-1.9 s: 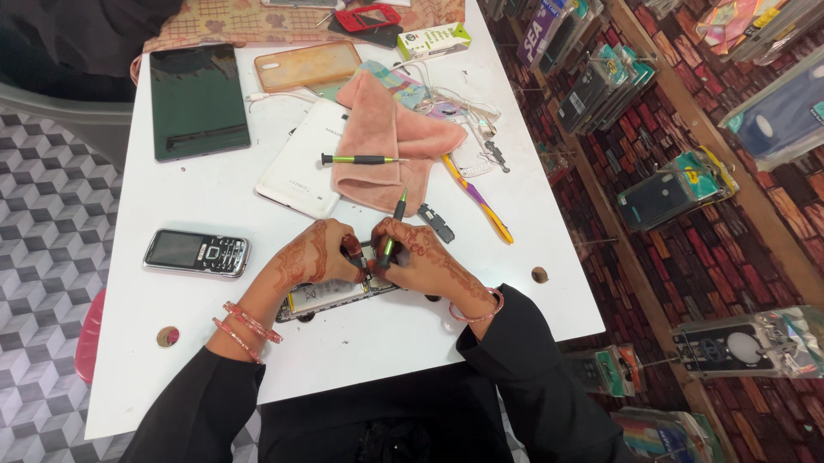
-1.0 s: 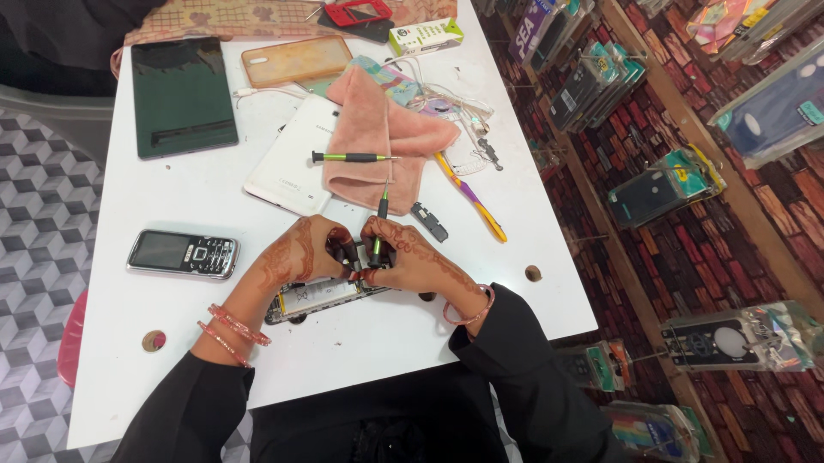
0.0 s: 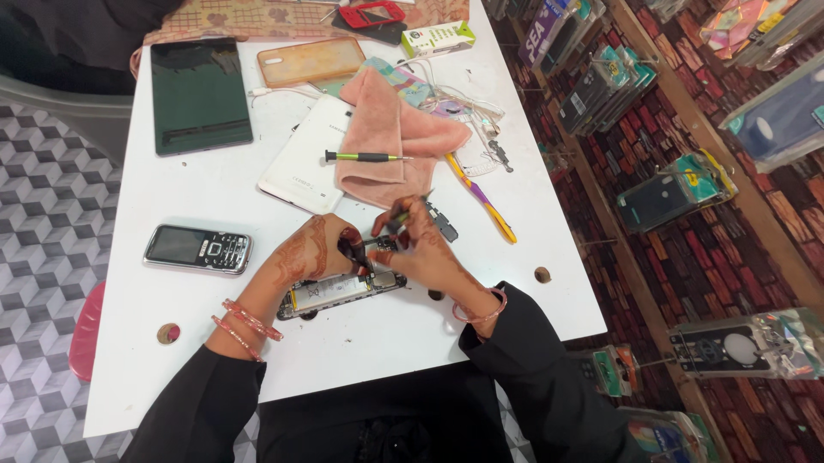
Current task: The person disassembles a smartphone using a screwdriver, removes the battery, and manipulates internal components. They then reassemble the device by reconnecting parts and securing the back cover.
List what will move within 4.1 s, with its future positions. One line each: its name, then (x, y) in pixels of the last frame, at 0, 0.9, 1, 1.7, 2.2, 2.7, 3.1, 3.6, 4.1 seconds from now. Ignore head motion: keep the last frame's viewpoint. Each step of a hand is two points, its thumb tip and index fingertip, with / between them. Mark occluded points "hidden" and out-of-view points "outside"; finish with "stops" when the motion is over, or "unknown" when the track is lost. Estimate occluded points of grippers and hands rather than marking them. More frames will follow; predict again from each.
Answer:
green and black precision screwdriver: (404, 216) (420, 218) (418, 218) (410, 221) (396, 226) (392, 228) (392, 228) (392, 231) (393, 221)
left hand: (361, 273)/(353, 257) (357, 297)/(361, 277) (357, 300)/(360, 278) (361, 283)/(354, 269) (361, 283)/(350, 271) (358, 281)/(349, 270) (358, 279)/(348, 270) (358, 280)/(349, 269) (358, 280)/(354, 258)
right hand: (376, 258)/(393, 221) (395, 217)/(400, 227) (394, 218)/(400, 229) (380, 233)/(393, 233) (378, 277)/(385, 249) (378, 281)/(383, 256) (378, 278)/(380, 255) (378, 280)/(380, 258) (375, 279)/(370, 239)

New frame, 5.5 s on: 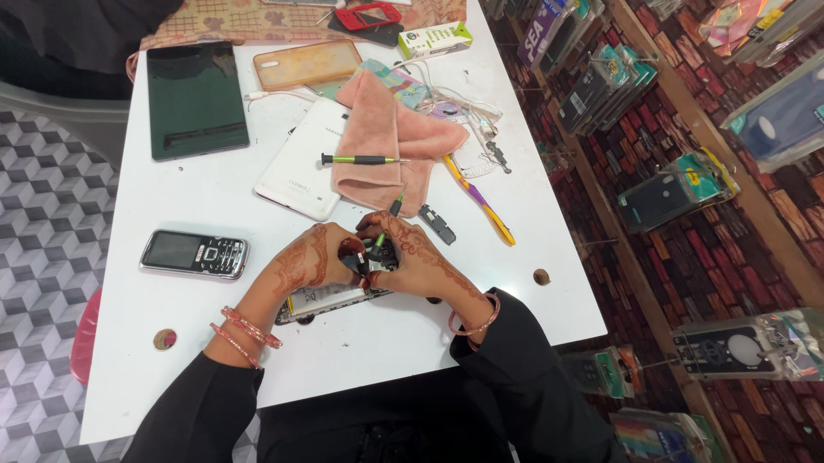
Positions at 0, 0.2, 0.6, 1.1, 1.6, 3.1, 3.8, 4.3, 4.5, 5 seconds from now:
green and black precision screwdriver: (388, 224) (390, 222) (392, 223) (390, 223) (390, 225) (394, 222) (393, 223) (395, 222) (405, 218) (396, 220)
left hand: (358, 288)/(350, 268) (360, 287)/(352, 266) (361, 290)/(356, 257) (359, 287)/(354, 262) (361, 290)/(352, 261) (353, 279)/(350, 258) (348, 276)/(351, 256) (348, 285)/(348, 256) (350, 284)/(357, 253) (351, 284)/(350, 255)
right hand: (366, 287)/(362, 227) (372, 276)/(364, 222) (377, 273)/(366, 218) (366, 286)/(363, 225) (371, 286)/(366, 230) (370, 267)/(368, 227) (368, 273)/(367, 229) (370, 270)/(374, 221) (379, 235)/(383, 217) (370, 263)/(375, 222)

